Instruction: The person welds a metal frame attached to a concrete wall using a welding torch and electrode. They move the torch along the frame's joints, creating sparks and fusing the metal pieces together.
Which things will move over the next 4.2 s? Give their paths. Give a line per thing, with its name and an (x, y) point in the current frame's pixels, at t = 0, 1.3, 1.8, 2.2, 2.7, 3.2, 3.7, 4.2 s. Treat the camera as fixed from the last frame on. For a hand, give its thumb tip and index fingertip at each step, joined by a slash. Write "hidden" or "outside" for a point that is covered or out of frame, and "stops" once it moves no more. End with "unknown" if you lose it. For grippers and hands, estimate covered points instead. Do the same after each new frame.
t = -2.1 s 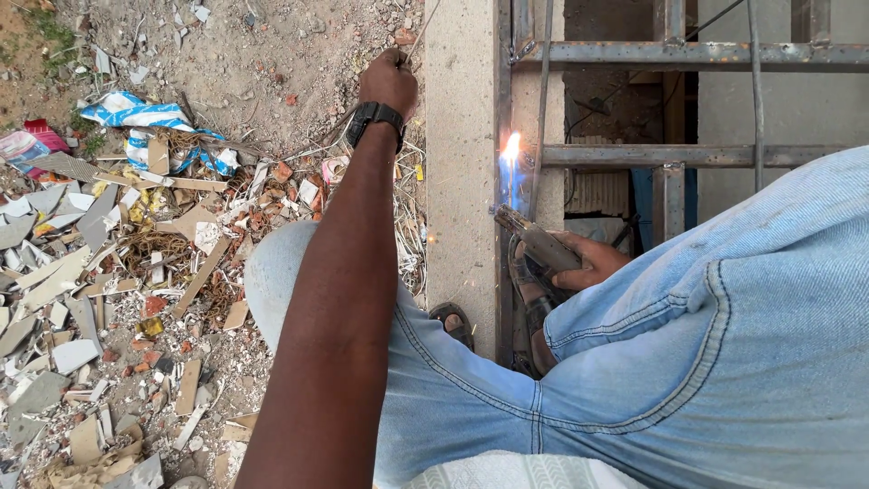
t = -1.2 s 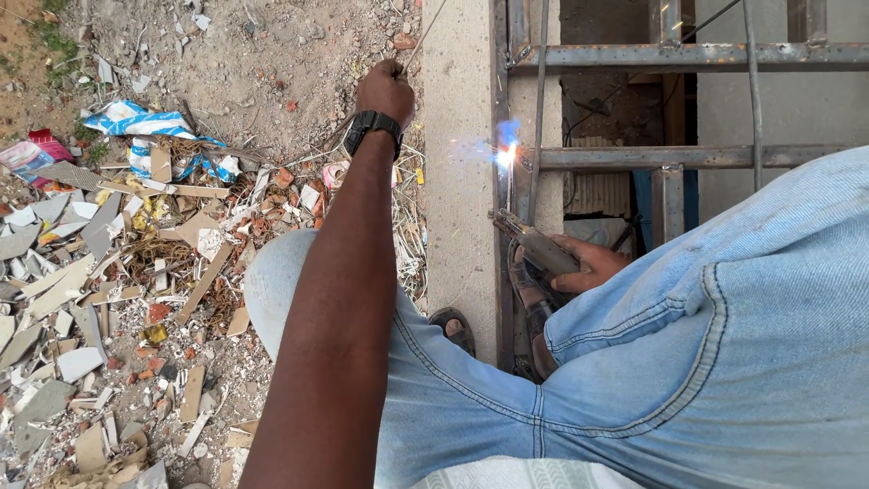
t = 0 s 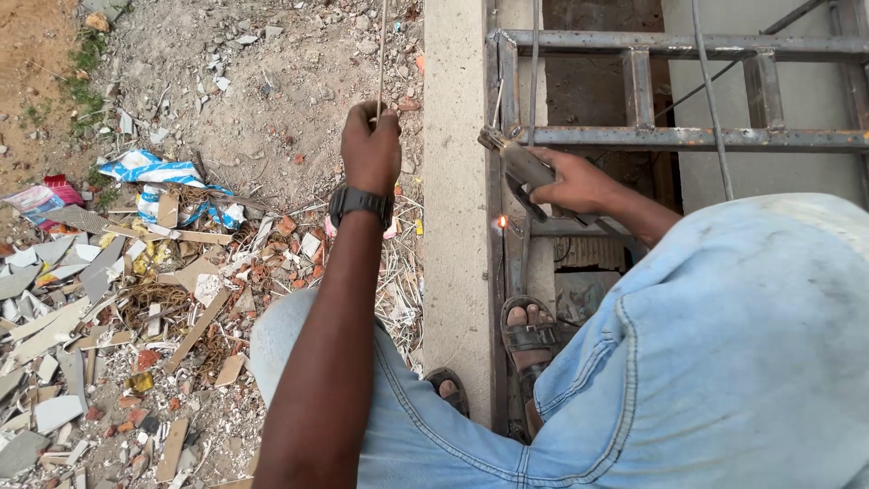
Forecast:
welding electrode holder: (524, 164) (521, 136) (521, 136) (520, 138) (548, 156) (530, 150) (511, 143) (516, 139)
spare welding rod: (382, 61) (413, 83) (417, 81) (418, 83) (485, 104) (453, 104) (420, 103) (392, 69)
left hand: (388, 117)/(386, 115) (436, 152)/(437, 154) (439, 152)/(439, 152) (440, 153)/(440, 153) (508, 118)/(500, 124) (510, 96)/(500, 101) (443, 108)/(442, 108) (431, 119)/(431, 121)
right hand: (537, 204)/(527, 151) (523, 168)/(523, 130) (524, 168)/(526, 129) (521, 169)/(520, 128) (541, 162)/(536, 147) (540, 149)/(532, 147) (517, 173)/(516, 137) (519, 171)/(518, 129)

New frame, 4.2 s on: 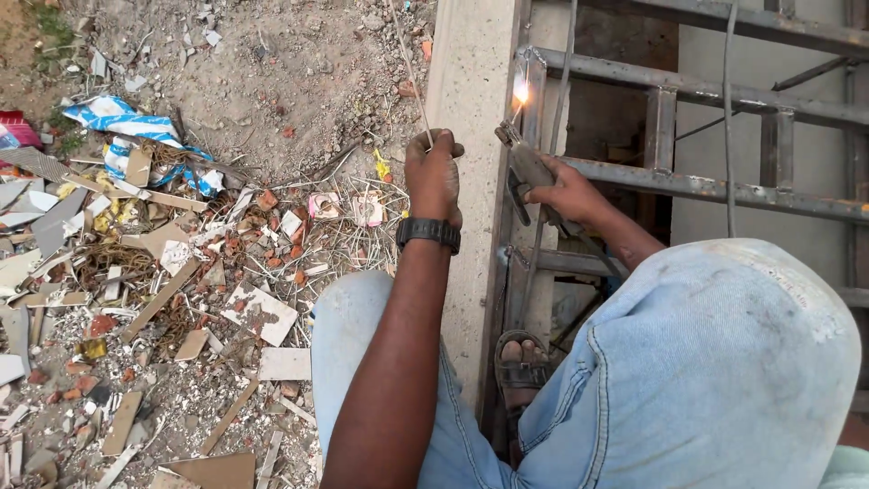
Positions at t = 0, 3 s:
welding electrode holder: (530, 163) outside
left hand: (446, 135)/(445, 135) outside
right hand: (528, 198)/(532, 152) outside

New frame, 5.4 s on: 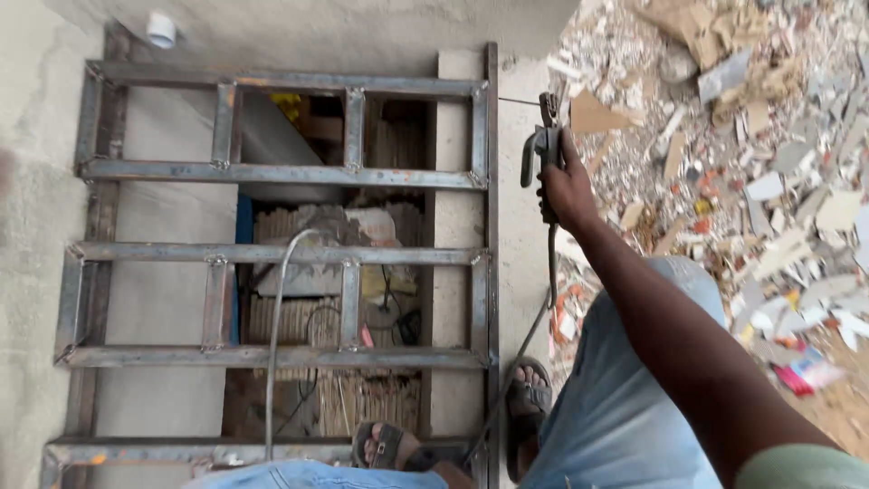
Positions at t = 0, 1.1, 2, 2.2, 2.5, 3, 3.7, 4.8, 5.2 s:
welding electrode holder: (549, 144) (523, 129) (532, 132) (511, 137) (525, 135) (527, 138) (525, 138) (529, 135) (538, 138)
spare welding rod: hidden (421, 315) (409, 302) (401, 314) (401, 320) stops
left hand: (89, 110)/(56, 81) (425, 320)/(423, 325) (441, 316)/(437, 320) (436, 321)/(433, 323) (438, 319)/(435, 321) (442, 321)/(437, 322) (439, 317)/(435, 319) (437, 322)/(433, 323) (437, 324)/(430, 323)
right hand: (549, 173)/(567, 130) (496, 150)/(543, 122) (505, 148)/(543, 126) (489, 177)/(533, 125) (496, 160)/(543, 127) (500, 163)/(541, 132) (495, 161)/(544, 131) (504, 161)/(543, 132) (518, 154)/(547, 133)

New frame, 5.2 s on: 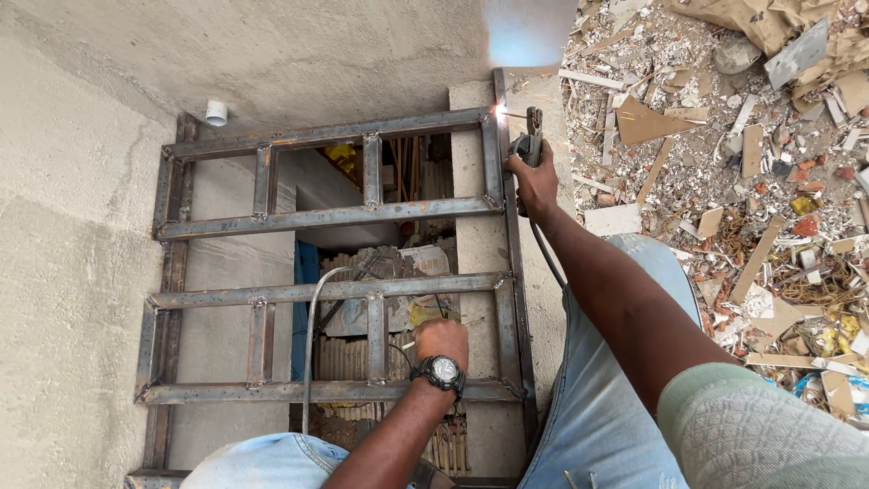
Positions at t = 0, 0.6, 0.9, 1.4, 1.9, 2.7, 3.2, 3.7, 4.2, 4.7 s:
welding electrode holder: (531, 147) (527, 146) (524, 147) (522, 146) (526, 145) (519, 147) (523, 148) (534, 130) (530, 150) (530, 239)
spare welding rod: (413, 344) (413, 345) (413, 346) (416, 346) (416, 346) (417, 351) (421, 349) (423, 342) (431, 344) (443, 312)
left hand: (447, 345)/(440, 344) (448, 343)/(443, 345) (444, 345)/(439, 346) (449, 343)/(443, 343) (445, 345)/(440, 344) (450, 343)/(444, 345) (450, 344)/(443, 344) (453, 342)/(448, 343) (459, 342)/(453, 341) (479, 323)/(471, 318)
right hand: (510, 164)/(543, 140) (503, 167)/(543, 142) (498, 172)/(539, 143) (496, 172)/(540, 141) (503, 163)/(541, 140) (492, 166)/(535, 142) (500, 163)/(534, 145) (504, 152)/(549, 125) (501, 164)/(528, 156) (499, 252)/(524, 253)

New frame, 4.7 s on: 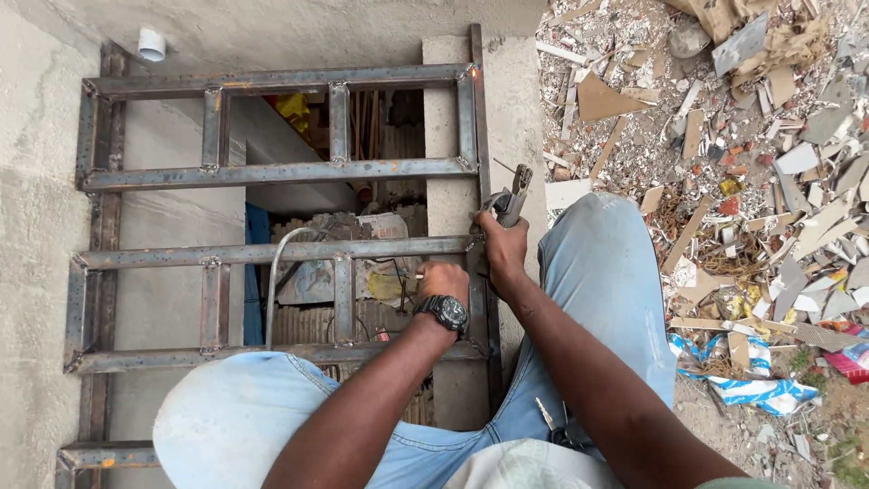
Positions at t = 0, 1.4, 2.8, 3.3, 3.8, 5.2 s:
welding electrode holder: (511, 204) (491, 210) stops
right hand: (480, 216)/(502, 217) (458, 229)/(493, 227) stops

